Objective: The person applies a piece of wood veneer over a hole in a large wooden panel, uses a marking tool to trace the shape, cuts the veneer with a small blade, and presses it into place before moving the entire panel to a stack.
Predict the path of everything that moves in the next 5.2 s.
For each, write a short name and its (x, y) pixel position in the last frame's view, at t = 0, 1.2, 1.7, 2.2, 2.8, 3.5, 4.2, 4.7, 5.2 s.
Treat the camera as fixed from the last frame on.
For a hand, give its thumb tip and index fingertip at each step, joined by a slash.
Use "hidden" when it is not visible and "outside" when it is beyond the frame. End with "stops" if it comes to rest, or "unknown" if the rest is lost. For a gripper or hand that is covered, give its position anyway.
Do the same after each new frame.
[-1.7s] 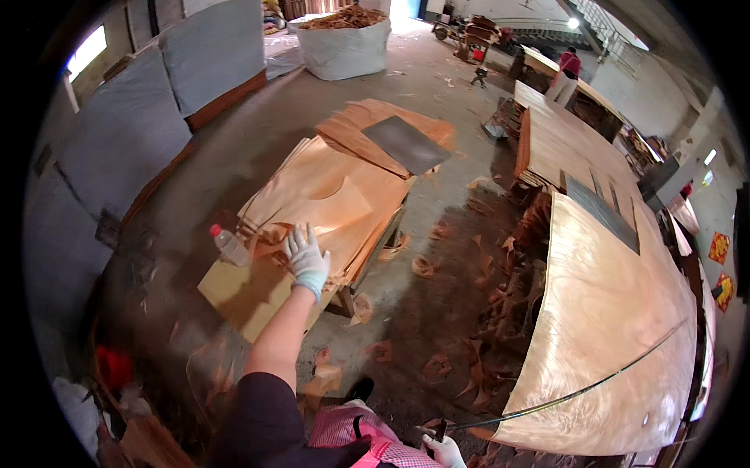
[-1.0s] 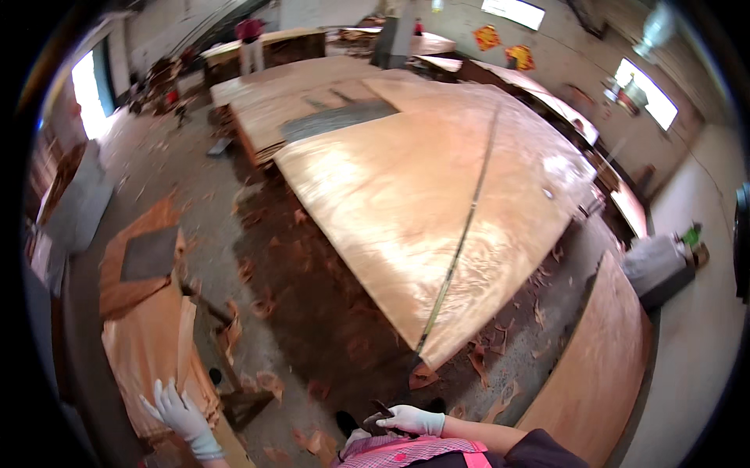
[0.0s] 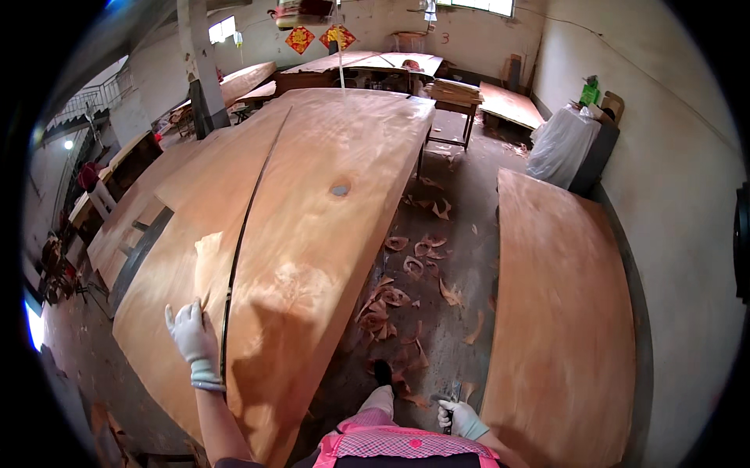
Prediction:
small wood veneer piece: (209, 269) (336, 224) (337, 229) (325, 213) stops
small black cutting blade: (450, 419) (407, 192) (364, 185) (340, 175) (345, 204) (354, 197) (329, 204) (325, 197) (361, 183)
left hand: (203, 313)/(197, 300) (372, 225)/(352, 219) (365, 229)/(346, 231) (349, 210)/(331, 216) (338, 219)/(324, 222) (339, 211)/(325, 222) (339, 209)/(320, 226) (340, 208)/(325, 210) (341, 212)/(327, 209)
right hand: (441, 401)/(442, 406) (406, 194)/(403, 198) (367, 191)/(369, 194) (344, 182)/(347, 183) (352, 199)/(340, 204) (361, 188)/(347, 198) (328, 192)/(327, 204) (326, 184)/(323, 197) (374, 176)/(355, 180)

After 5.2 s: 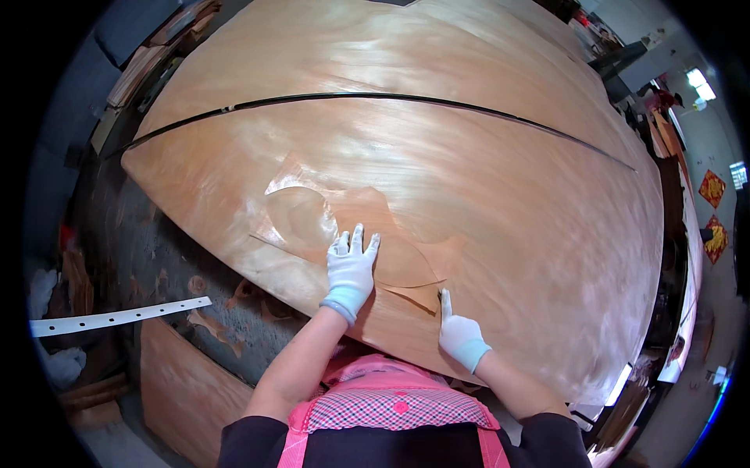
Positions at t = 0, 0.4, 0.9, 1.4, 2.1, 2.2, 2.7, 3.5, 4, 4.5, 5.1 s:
small wood veneer piece: (363, 229) (364, 223) (351, 218) (296, 263) (339, 287) (323, 319) (197, 339) hidden hidden hidden hidden
small black cutting blade: (441, 300) (442, 258) (413, 272) (414, 273) (415, 268) (414, 268) (327, 242) (314, 366) (369, 326) (400, 259) (399, 264)
long white perforated tape strip: (123, 317) (123, 317) (123, 317) (123, 317) (123, 317) (123, 317) (123, 317) (77, 208) (120, 321) stops
short white tape piece: hidden hidden hidden hidden hidden hidden hidden hidden (339, 325) (337, 270) (353, 257)
left hand: (364, 260)/(375, 236) (361, 260)/(375, 235) (365, 216)/(349, 186) (275, 265)/(261, 265) (316, 276)/(317, 274) (298, 303)/(297, 299) (236, 341)/(222, 322) (273, 328)/(268, 317) (329, 335)/(336, 334) (330, 283)/(338, 286) (352, 264)/(355, 271)
right hand: (449, 327)/(449, 289) (431, 270)/(432, 253) (404, 274)/(396, 264) (405, 275)/(393, 265) (404, 271)/(396, 262) (404, 271)/(396, 263) (312, 260)/(306, 221) (295, 366)/(294, 360) (371, 331)/(354, 306) (383, 272)/(372, 253) (382, 268)/(366, 246)

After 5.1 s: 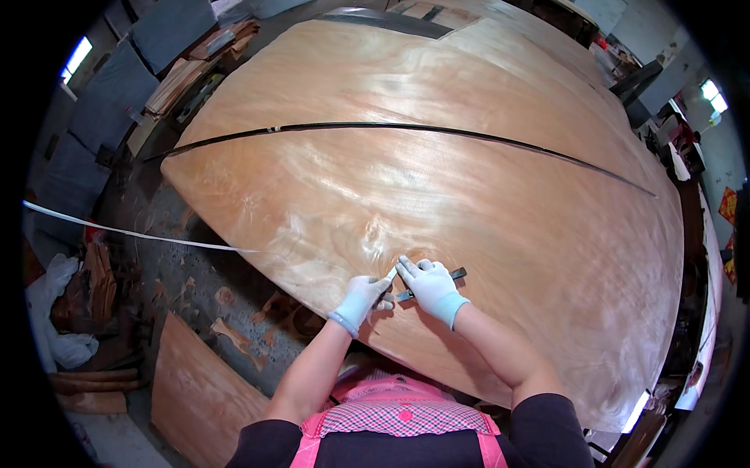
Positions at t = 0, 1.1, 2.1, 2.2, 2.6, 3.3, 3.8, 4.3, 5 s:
small black cutting blade: (431, 284) (480, 310) (470, 298) (465, 297) (462, 296) (393, 323) (210, 316) (161, 233) (158, 177)
long thin black rod: (398, 125) (398, 125) (398, 125) (398, 125) (398, 125) (398, 125) (398, 125) (398, 125) (205, 139)
short white tape piece: (389, 276) (458, 303) (442, 268) (438, 271) (413, 286) (413, 303) hidden hidden hidden
left hand: (387, 283)/(389, 290) (454, 309)/(457, 316) (435, 274)/(431, 284) (435, 277)/(429, 287) (416, 286)/(405, 296) (299, 352)/(297, 366) (207, 337)/(213, 340) (170, 297)/(175, 304) (128, 231)/(129, 237)
right hand: (415, 287)/(401, 267) (483, 313)/(471, 291) (459, 306)/(448, 276) (455, 298)/(444, 269) (448, 292)/(441, 267) (395, 333)/(383, 306) (214, 317)/(197, 305) (161, 238)/(157, 236) (156, 171)/(169, 160)

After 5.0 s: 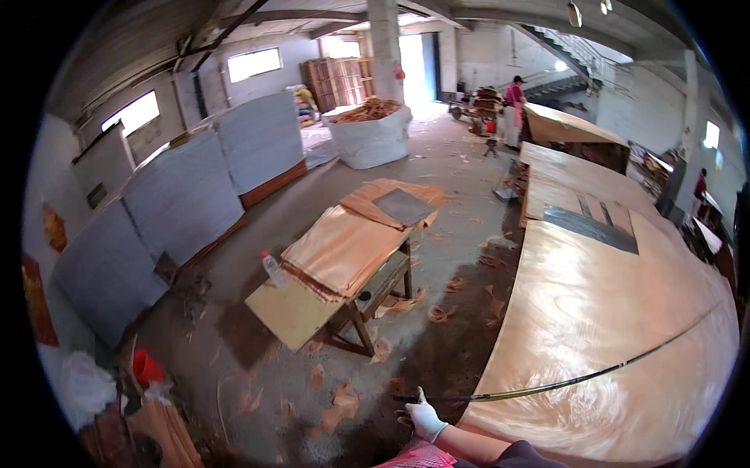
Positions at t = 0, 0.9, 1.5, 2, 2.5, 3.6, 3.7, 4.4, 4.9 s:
small black cutting blade: (405, 414) (449, 311) (519, 255) (536, 252) (563, 256) (540, 366) (540, 366) (497, 369) (517, 325)
long thin black rod: (568, 381) (571, 310) (594, 260) (614, 253) (604, 256) (510, 303) (511, 304) (501, 298) (502, 296)
large wood veneer panel: (609, 357) (609, 357) (609, 357) (609, 248) (623, 261) (630, 296) (631, 295) (628, 336) (620, 294)
left hand: (300, 464)/outside (428, 310)/(429, 306) (474, 269)/(479, 270) (482, 278)/(488, 283) (494, 279)/(488, 284) (483, 305)/(484, 307) (484, 305)/(483, 306) (493, 302)/(489, 302) (488, 296)/(481, 301)
right hand: (406, 407)/(418, 389) (444, 312)/(443, 308) (516, 256)/(516, 251) (523, 244)/(528, 233) (557, 254)/(557, 256) (545, 356)/(540, 355) (545, 354)/(540, 353) (504, 364)/(503, 366) (516, 315)/(511, 322)

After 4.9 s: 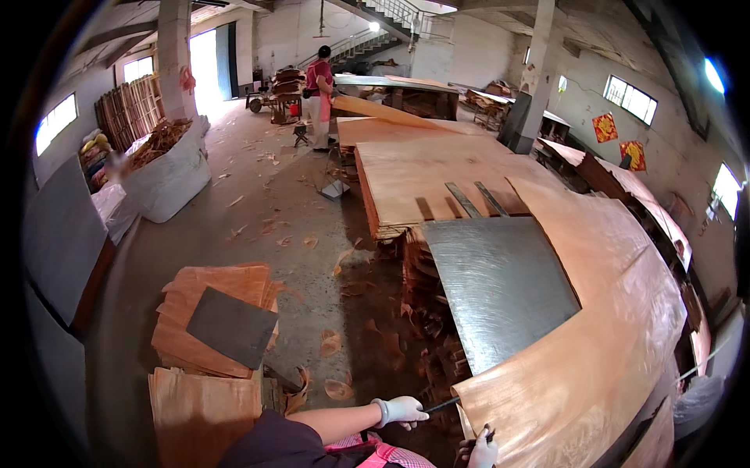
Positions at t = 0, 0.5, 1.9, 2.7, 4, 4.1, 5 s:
long thin black rod: (443, 405) (464, 441) hidden hidden hidden hidden hidden
left hand: (428, 417)/(420, 421) (443, 462)/(436, 453) outside outside outside outside outside
right hand: (483, 430)/(474, 430) (499, 425)/(475, 421) unknown

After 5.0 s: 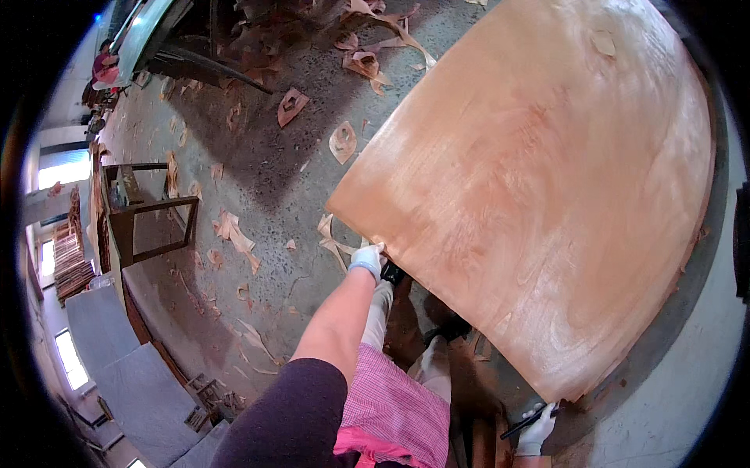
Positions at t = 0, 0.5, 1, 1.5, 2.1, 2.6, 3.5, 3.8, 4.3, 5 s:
small black cutting blade: (533, 414) (523, 406) (525, 400) (526, 399) hidden hidden hidden hidden hidden outside
long thin black rod: (521, 425) (516, 416) hidden hidden (629, 365) (718, 249) hidden hidden hidden hidden
large wood veneer panel: (545, 175) (548, 166) (608, 145) (640, 182) (651, 234) (671, 154) (671, 154) (671, 154) hidden hidden
left hand: (383, 242)/(383, 241) (376, 240)/(378, 243) (373, 240)/(375, 241) (466, 306)/(479, 283) (468, 298)/(473, 275) (349, 329)/(346, 323) (181, 240)/(188, 237) (163, 178)/(172, 176) (143, 71)/(151, 85) (151, 17)/(157, 25)
right hand: (555, 402)/(552, 396) (545, 398)/(545, 391) (541, 394)/(546, 387) (529, 393)/(533, 388) (528, 459)/(518, 463) (564, 419)/(553, 418) (231, 51)/(232, 88) (201, 7)/(201, 24) (141, 36)/(147, 44) outside

